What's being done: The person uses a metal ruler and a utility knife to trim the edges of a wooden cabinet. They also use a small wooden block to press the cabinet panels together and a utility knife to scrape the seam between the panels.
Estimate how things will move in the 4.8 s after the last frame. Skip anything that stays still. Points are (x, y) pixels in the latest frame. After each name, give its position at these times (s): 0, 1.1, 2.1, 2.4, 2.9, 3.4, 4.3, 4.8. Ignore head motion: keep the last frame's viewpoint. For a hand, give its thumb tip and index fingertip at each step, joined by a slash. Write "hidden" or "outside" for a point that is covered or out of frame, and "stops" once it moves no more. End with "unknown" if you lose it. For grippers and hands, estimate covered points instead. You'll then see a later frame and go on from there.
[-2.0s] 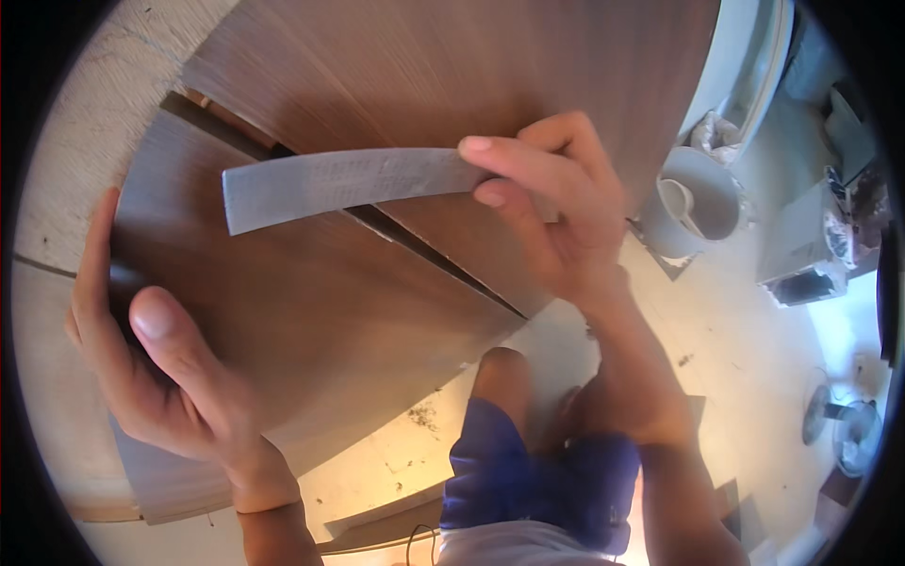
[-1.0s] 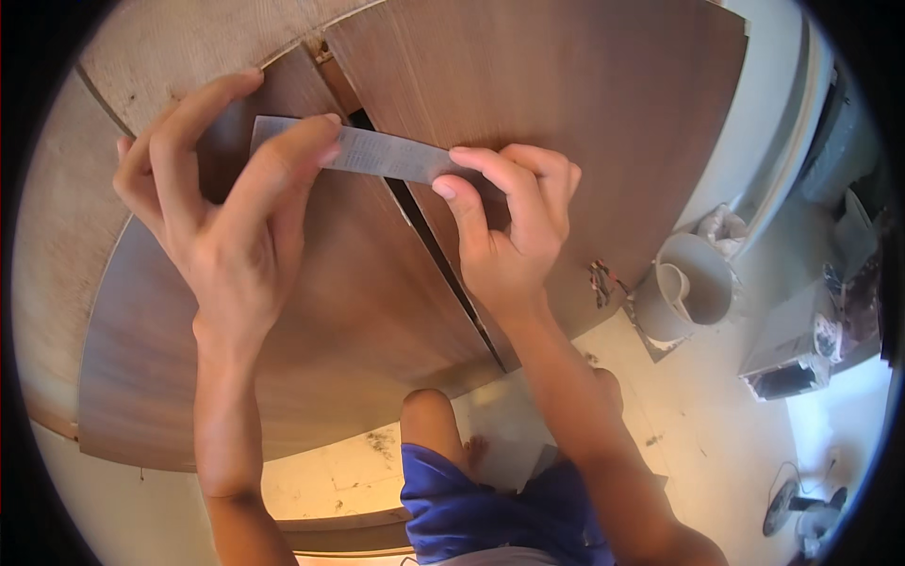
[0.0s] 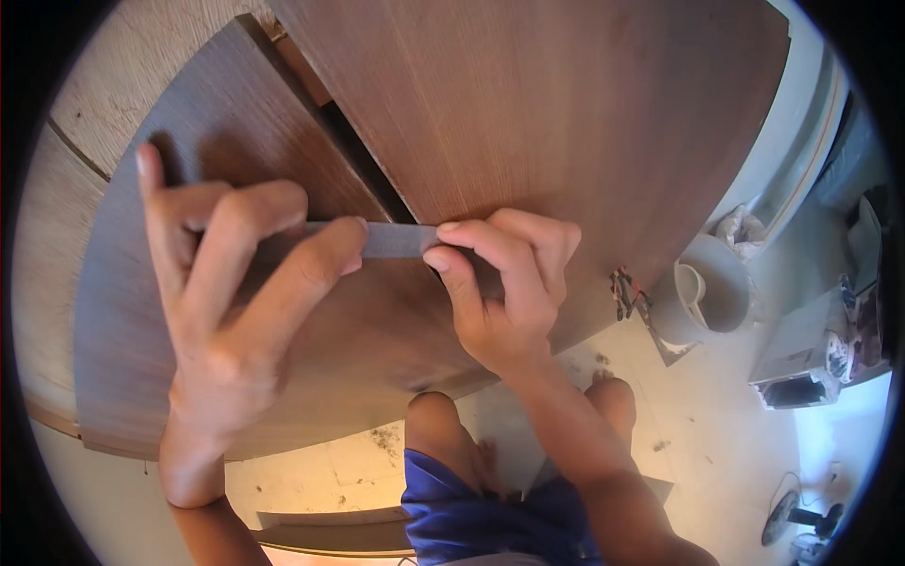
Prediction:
metal ruler: (385, 239) (407, 205) (446, 218) (408, 205) (384, 194) (392, 220) (393, 235) (399, 234)
left hand: (322, 263)/(339, 226) (337, 221)/(325, 161) (402, 238)/(437, 179) (338, 236)/(356, 172) (308, 217)/(322, 154) (325, 239)/(356, 169) (302, 259)/(300, 245) (302, 256)/(306, 244)
right hand: (429, 244)/(443, 225) (503, 244)/(481, 208) (475, 258)/(499, 228) (463, 250)/(474, 220) (441, 232)/(451, 197) (448, 254)/(451, 226) (474, 231)/(475, 219) (487, 215)/(490, 206)

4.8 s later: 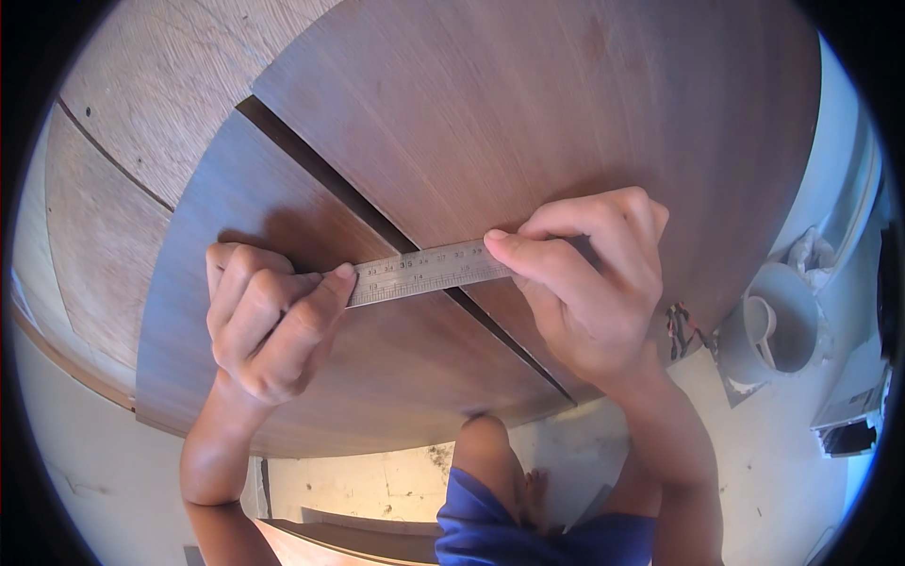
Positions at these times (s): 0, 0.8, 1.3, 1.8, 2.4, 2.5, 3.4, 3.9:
metal ruler: (421, 270) (405, 256) (501, 251) (497, 248) (495, 261) (491, 262) (465, 271) (415, 286)
left hand: (342, 284)/(338, 276) (360, 268)/(368, 244) (435, 279)/(430, 244) (351, 205)/(381, 150) (414, 262)/(436, 260) (420, 263)/(442, 264) (389, 267)/(352, 210) (344, 254)/(319, 182)
right hand: (511, 253)/(505, 245) (497, 265)/(443, 244) (575, 267)/(595, 259) (569, 259)/(593, 252) (556, 279)/(583, 268) (556, 281)/(582, 273) (545, 324)/(555, 309) (447, 353)/(461, 330)

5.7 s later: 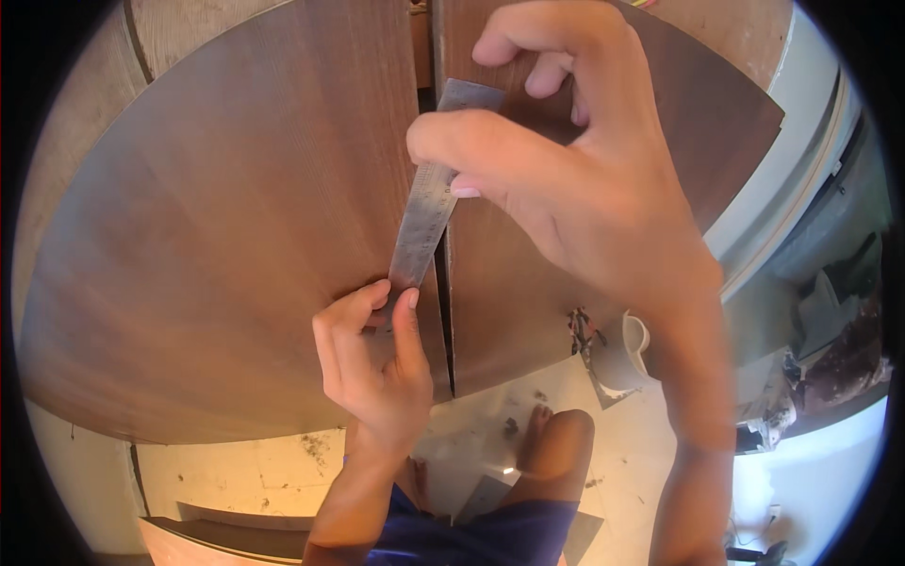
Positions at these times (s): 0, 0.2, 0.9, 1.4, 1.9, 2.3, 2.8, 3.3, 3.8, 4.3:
metal ruler: (424, 219) (433, 204) (465, 294) (459, 335) (461, 349) (455, 362) (457, 372) (451, 376) (446, 379) (460, 386)
left hand: (415, 292)/(384, 284) (421, 285)/(388, 278) (437, 332)/(391, 345) (440, 358)/(411, 377) (441, 370)/(428, 383) (440, 375)/(426, 384) (449, 380)/(443, 390) (431, 388)/(441, 384) (423, 393)/(430, 390) (426, 403)/(427, 400)
right hand: (480, 162)/(438, 124) (470, 161)/(429, 111) (507, 261)/(503, 242) (491, 316)/(501, 302) (475, 343)/(486, 339) (461, 354)/(466, 353) (462, 365)/(465, 364) (457, 370)/(468, 370) (454, 373)/(466, 374) (479, 375)/(491, 366)

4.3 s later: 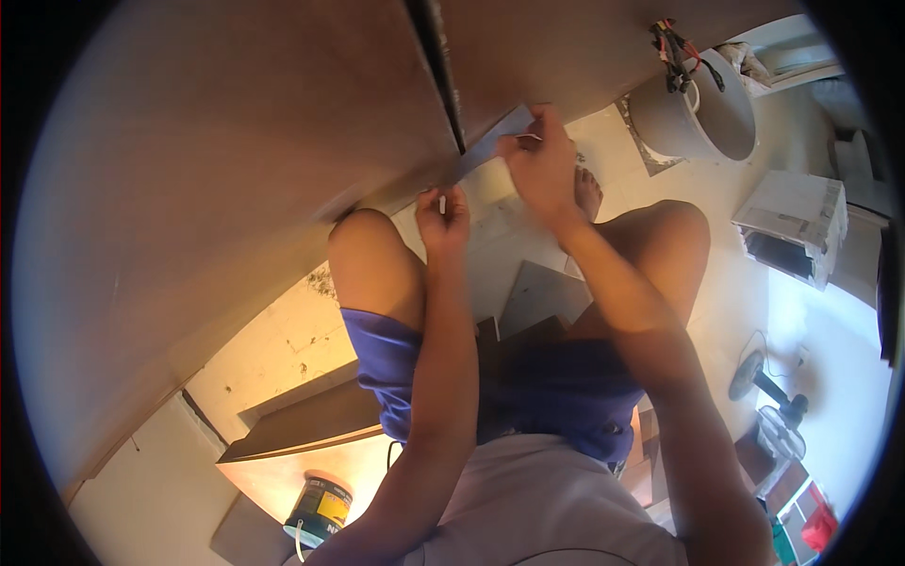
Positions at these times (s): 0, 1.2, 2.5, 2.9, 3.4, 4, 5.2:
metal ruler: (478, 153) (518, 190) (512, 192) (521, 171) (494, 186) (480, 144) (497, 133)
left hand: (436, 186)/(436, 182) (490, 191)/(488, 188) (406, 406)/(395, 406) (409, 409)/(393, 410) (397, 416)/(385, 414) (391, 411)/(379, 409) (481, 138)/(458, 151)
right hand: (506, 132)/(522, 117) (556, 201)/(531, 185) (525, 199)/(541, 196) (554, 172)/(548, 169) (513, 179)/(511, 177) (507, 152)/(501, 155) (519, 137)/(512, 135)

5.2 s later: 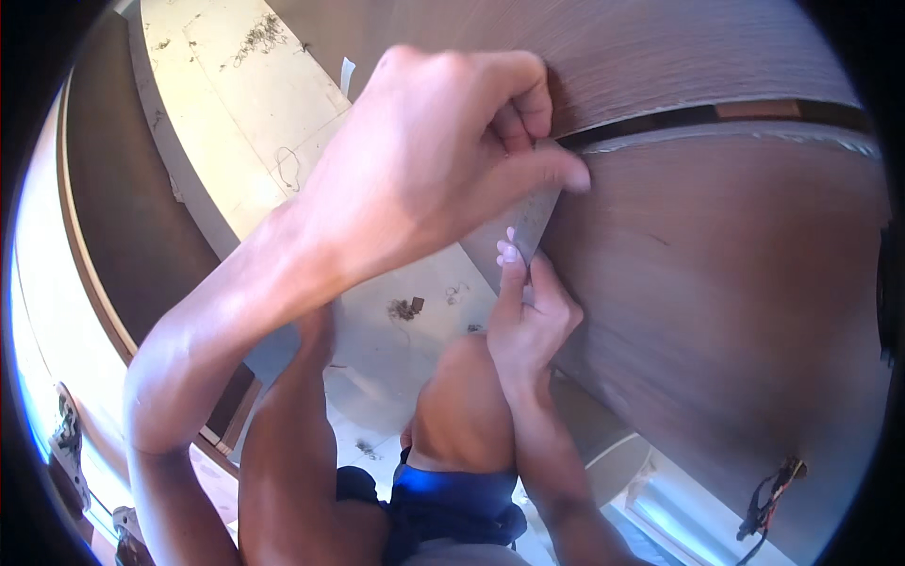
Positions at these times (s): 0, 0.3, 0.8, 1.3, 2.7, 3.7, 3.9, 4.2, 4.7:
metal ruler: (534, 215) (534, 214) (524, 195) (570, 233) (546, 205) (510, 207) (521, 196) (554, 226) (528, 305)
left hand: (546, 182)/(513, 137) (535, 182)/(529, 139) (487, 143)/(516, 69) (550, 227)/(432, 41) (506, 167)/(486, 131) (476, 184)/(463, 149) (479, 169)/(453, 126) (517, 196)/(488, 113) (483, 197)/(470, 128)
right hand: (517, 254)/(515, 243) (521, 254)/(517, 254) (506, 252)/(501, 249) (555, 311)/(548, 295) (606, 307)/(593, 266) (564, 296)/(551, 267) (592, 296)/(570, 253) (598, 320)/(601, 289) (530, 371)/(544, 353)

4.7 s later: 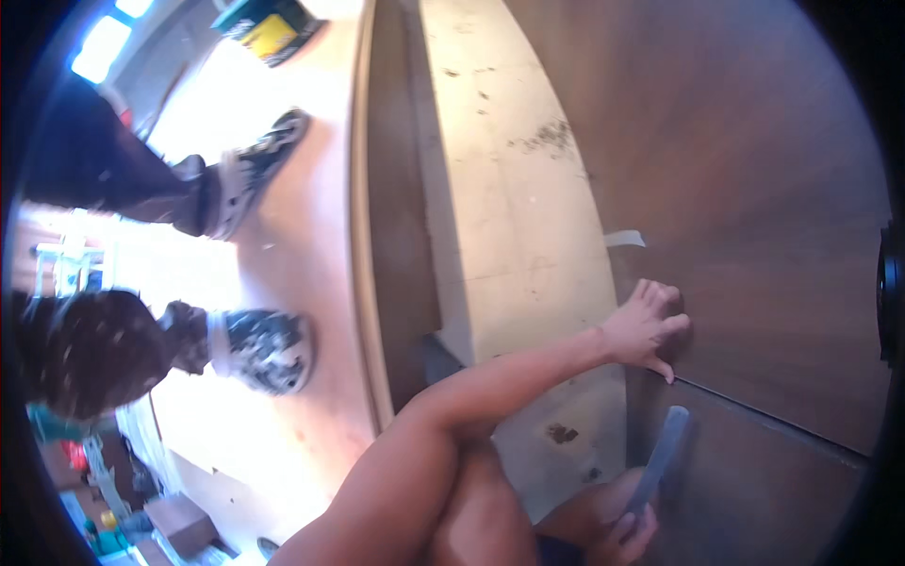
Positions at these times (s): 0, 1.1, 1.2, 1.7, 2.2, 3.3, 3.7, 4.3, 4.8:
metal ruler: (656, 467) (610, 455) (612, 458) (613, 466) (638, 480) (621, 545) stops
left hand: (668, 380)/(686, 328) (373, 463)/(357, 415) (370, 456)/(354, 409) (355, 438)/(346, 418) (570, 468)/(578, 420) (611, 320)/(610, 318) (603, 318)/(603, 316) (596, 285)/(601, 281) (614, 310)/(601, 316)
right hand: (634, 512)/(644, 504) (592, 493)/(596, 484) (593, 497)/(598, 488) (592, 505)/(596, 493) (613, 511)/(630, 501) outside (579, 565)/(583, 565) (582, 562)/(585, 560) (573, 565)/(584, 561)

